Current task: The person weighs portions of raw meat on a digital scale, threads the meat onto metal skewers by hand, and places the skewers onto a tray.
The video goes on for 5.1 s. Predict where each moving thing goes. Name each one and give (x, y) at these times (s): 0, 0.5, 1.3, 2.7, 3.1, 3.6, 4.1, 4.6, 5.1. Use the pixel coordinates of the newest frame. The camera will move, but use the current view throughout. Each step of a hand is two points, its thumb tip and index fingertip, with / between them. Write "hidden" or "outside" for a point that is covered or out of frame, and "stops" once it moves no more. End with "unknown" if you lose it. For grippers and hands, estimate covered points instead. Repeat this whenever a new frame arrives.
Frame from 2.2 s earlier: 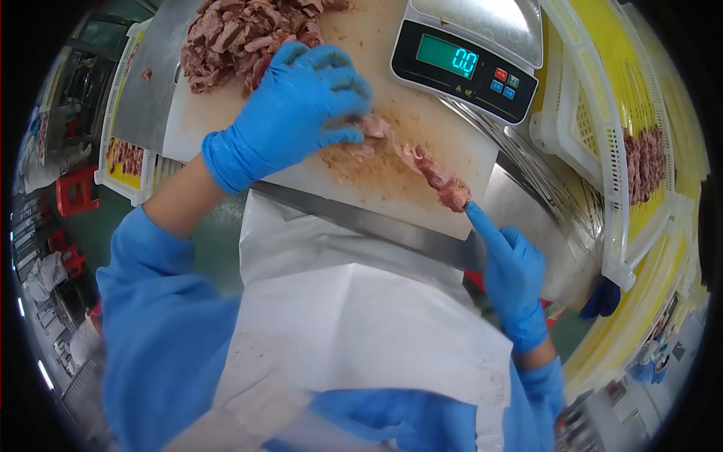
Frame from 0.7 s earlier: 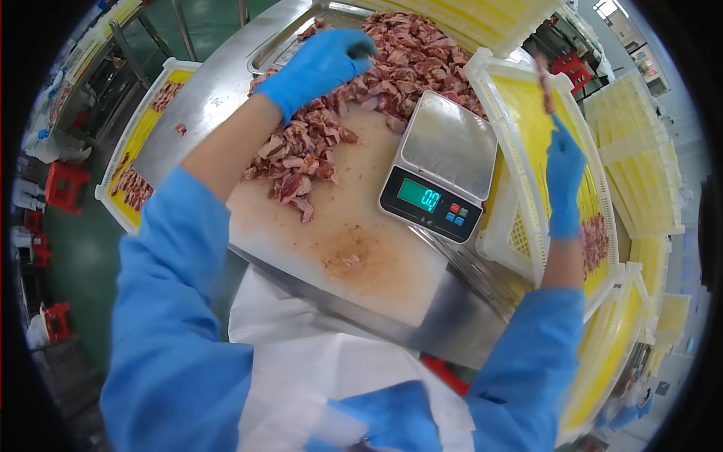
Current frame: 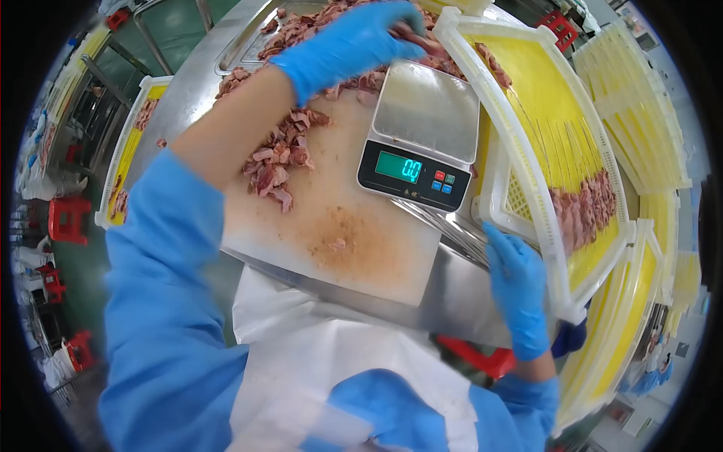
metal meat skewer: hidden hidden hidden (440, 239) (431, 260) stops
red strip of raw meat: (427, 45) (434, 114) stops
small chunk of raw meat: hidden hidden hidden (401, 101) (372, 115) (356, 108) (343, 145) stops
left hand: (414, 57)/(407, 48) (404, 75)/(410, 57) (418, 44)/(434, 40) (403, 110)/(431, 80) (357, 126)/(374, 115) (351, 113)/(353, 103) (297, 158)/(314, 146) (290, 163)/(305, 152) (286, 180)/(291, 167)
right hand: (489, 252)/(489, 224) (491, 264)/(497, 252) (490, 266)/(493, 246) (464, 286)/(464, 253) (464, 288)/(465, 270) stops

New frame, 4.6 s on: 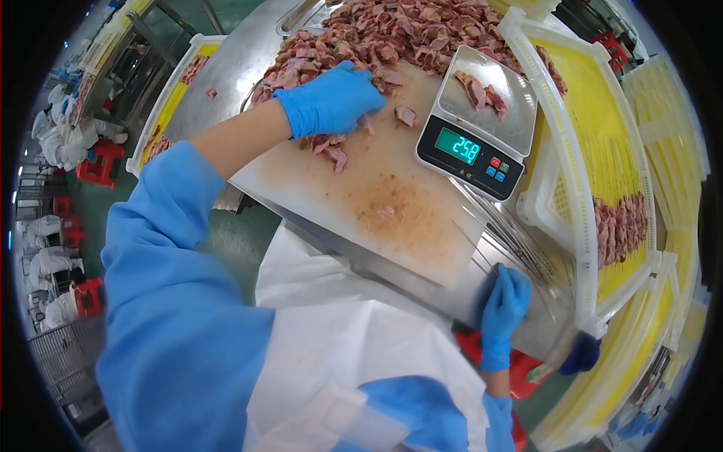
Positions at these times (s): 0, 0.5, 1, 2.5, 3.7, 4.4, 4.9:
purplish piece of raw meat: hidden hidden hidden (386, 60) (467, 104) stops
wedge of raw meat: (366, 122) (368, 119) (375, 108) stops
left hand: (349, 124)/(366, 117) (349, 135)/(355, 124) (328, 180)/(343, 163) (367, 92)/(366, 77) (454, 54)/(463, 30) (478, 94)/(484, 85) (391, 81)/(389, 72)
right hand: (502, 282)/(503, 266) (501, 280)/(503, 265) (500, 280)/(502, 267) (502, 283)/(505, 268) (515, 284)/(522, 271) (501, 282)/(505, 271) (503, 281)/(504, 271)

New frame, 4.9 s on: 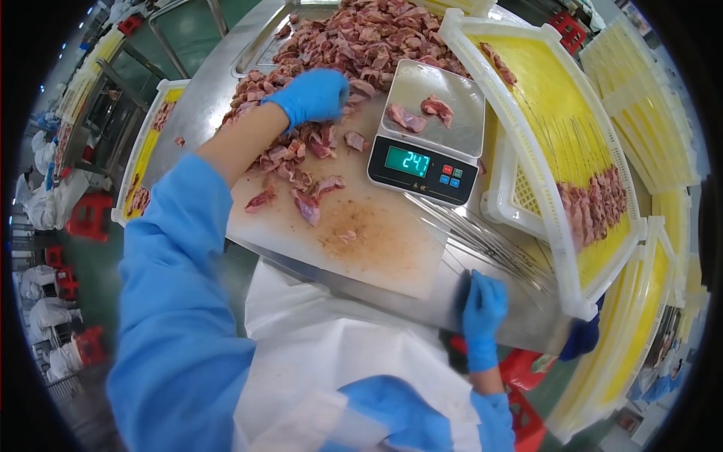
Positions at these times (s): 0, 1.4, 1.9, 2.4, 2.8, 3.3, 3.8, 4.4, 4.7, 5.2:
metal meat skewer: (452, 257) (452, 259) (450, 257) (452, 263) (451, 262) (405, 269) (396, 281) (357, 253) (419, 255) (401, 237)
red strip of raw meat: (438, 110) (438, 110) (438, 110) (438, 110) (434, 115) (398, 211) (399, 202) stops
purplish piece of raw meat: (407, 119) (407, 119) (407, 119) (407, 119) (420, 126) (380, 224) (371, 218) (371, 218) (381, 223) (379, 220)
thin strip of raw meat: (345, 107) (444, 76) (363, 95) hidden hidden hidden hidden hidden hidden hidden
rounded pink piece of raw meat: hidden hidden hidden (415, 114) (420, 120) (372, 213) (356, 252) (355, 252) (434, 270) (416, 249)
left hand: (337, 109)/(335, 100) (433, 73)/(438, 61) (364, 104)/(365, 96) (401, 88)/(429, 69) (414, 127)/(443, 123) (370, 223)/(378, 207) (340, 251)/(348, 240) (341, 253)/(347, 248) (372, 224)/(375, 215) (360, 220)/(365, 209)
right hand: (477, 282)/(476, 273) (475, 285)/(474, 272) (474, 284)/(475, 272) (475, 286)/(476, 274) (474, 286)/(474, 273) (451, 320)/(436, 296) (448, 333)/(428, 306) (405, 289)/(372, 262) (470, 319)/(453, 288) (459, 291)/(437, 264)

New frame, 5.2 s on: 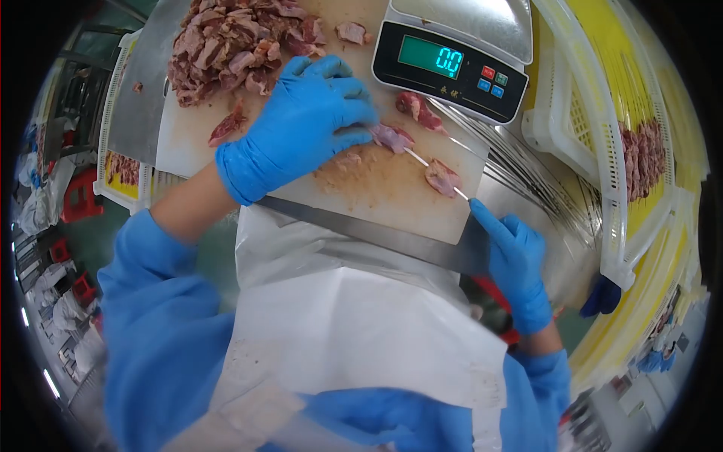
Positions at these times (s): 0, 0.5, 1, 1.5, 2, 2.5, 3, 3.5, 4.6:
metal meat skewer: (421, 160) (389, 146) (455, 166) (453, 197) (428, 167) (427, 164) (418, 160) (419, 169) (417, 167)
red strip of raw meat: (420, 112) (420, 112) (408, 129) (408, 154) (392, 136) (401, 140) (391, 136) stops
purplish piece of raw meat: (392, 138) (391, 146) (462, 173) (459, 201) (445, 185) (443, 185) (431, 176) (428, 179) (428, 184)
rounded pink piece of raw meat: (443, 177) (418, 167) (484, 203) (486, 227) (468, 207) (465, 206) (454, 198) (449, 204) (448, 209)
left hand: (365, 138)/(371, 123) (390, 122)/(401, 105) (394, 127)/(397, 117) (392, 157)/(400, 145) (354, 130)/(368, 110) (380, 132)/(387, 119) (375, 137)/(383, 123) (371, 133)/(371, 123) (364, 133)/(373, 115)
right hand: (496, 236)/(472, 200) (463, 213)/(431, 172) (514, 249)/(502, 213) (518, 276)/(503, 236) (497, 246)/(480, 215) (494, 240)/(477, 212) (484, 238)/(464, 203) (479, 255)/(459, 212) (472, 258)/(458, 218)

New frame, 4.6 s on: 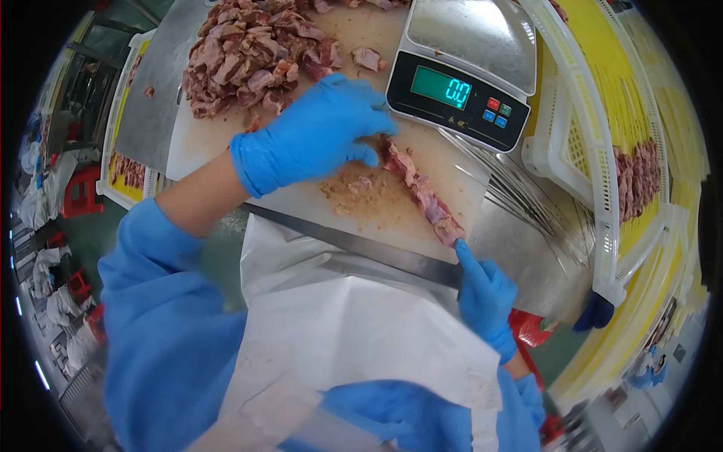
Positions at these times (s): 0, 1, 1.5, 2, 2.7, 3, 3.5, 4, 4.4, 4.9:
metal meat skewer: (424, 192) (417, 155) outside (558, 3) stops
metal meat skewer: hidden hidden hidden hidden hidden hidden hidden (504, 194) (435, 248) (398, 219)
small chunk of raw meat: (368, 59) (368, 59) (368, 59) (363, 66) (455, 21) (455, 21) (454, 52) (415, 162) (418, 156) (418, 156)
rounded pink piece of raw meat: (450, 231) (430, 184) hidden hidden hidden hidden hidden hidden hidden hidden
dark red chunk of raw meat: hidden hidden hidden (347, 73) (440, 19) (440, 19) (416, 94) (389, 177) (385, 206) (380, 206)
oblong pink piece of raw meat: hidden hidden hidden hidden (443, 29) (443, 29) (427, 103) (405, 187) (399, 177) (399, 177)
left hand: (376, 159)/(385, 142) (394, 46)/(426, 81) outside (331, 84)/(379, 57) outside (384, 23)/(393, 7) (437, 52)/(468, 51) (374, 197)/(392, 185) (363, 215)/(376, 201) (365, 214)/(370, 204)
right hand: (470, 276)/(459, 240) (454, 244)/(446, 200) (596, 15)/(590, 0) (579, 156)/(571, 122) (535, 184)/(557, 151) (524, 107)/(531, 91) (534, 221)/(540, 198) (526, 238)/(533, 221) (484, 302)/(468, 275) (466, 273)/(437, 243)

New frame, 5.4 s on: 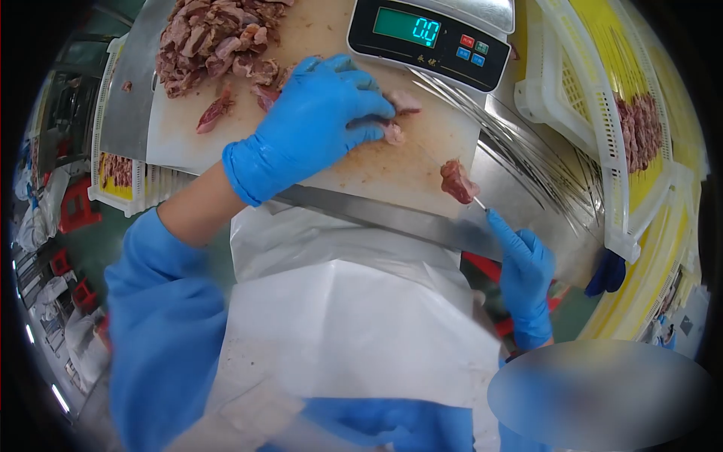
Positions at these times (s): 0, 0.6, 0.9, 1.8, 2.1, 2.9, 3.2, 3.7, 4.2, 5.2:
metal meat skewer: (445, 172) (414, 145) (360, 119) (432, 135) (407, 115) hidden outside stops
dark red chunk of raw meat: (458, 181) (432, 155) (382, 126) (466, 160) (435, 138) hidden hidden hidden hidden hidden
oblong pink piece of raw meat: (390, 132) (380, 125) (351, 119) (441, 138) (414, 119) hidden hidden hidden hidden hidden
handful of raw meat pieces: (277, 87) (277, 87) (277, 87) (277, 87) (277, 87) (277, 87) (277, 87) outside outside outside
left hand: (384, 134)/(385, 118) (353, 124)/(361, 107) (341, 119)/(353, 105) (388, 110)/(393, 99) (378, 93)/(385, 55) unknown
right hand: (509, 250)/(488, 213) (499, 210)/(470, 176) (448, 177)/(409, 140) (507, 198)/(482, 165) (471, 169)/(455, 144) unknown

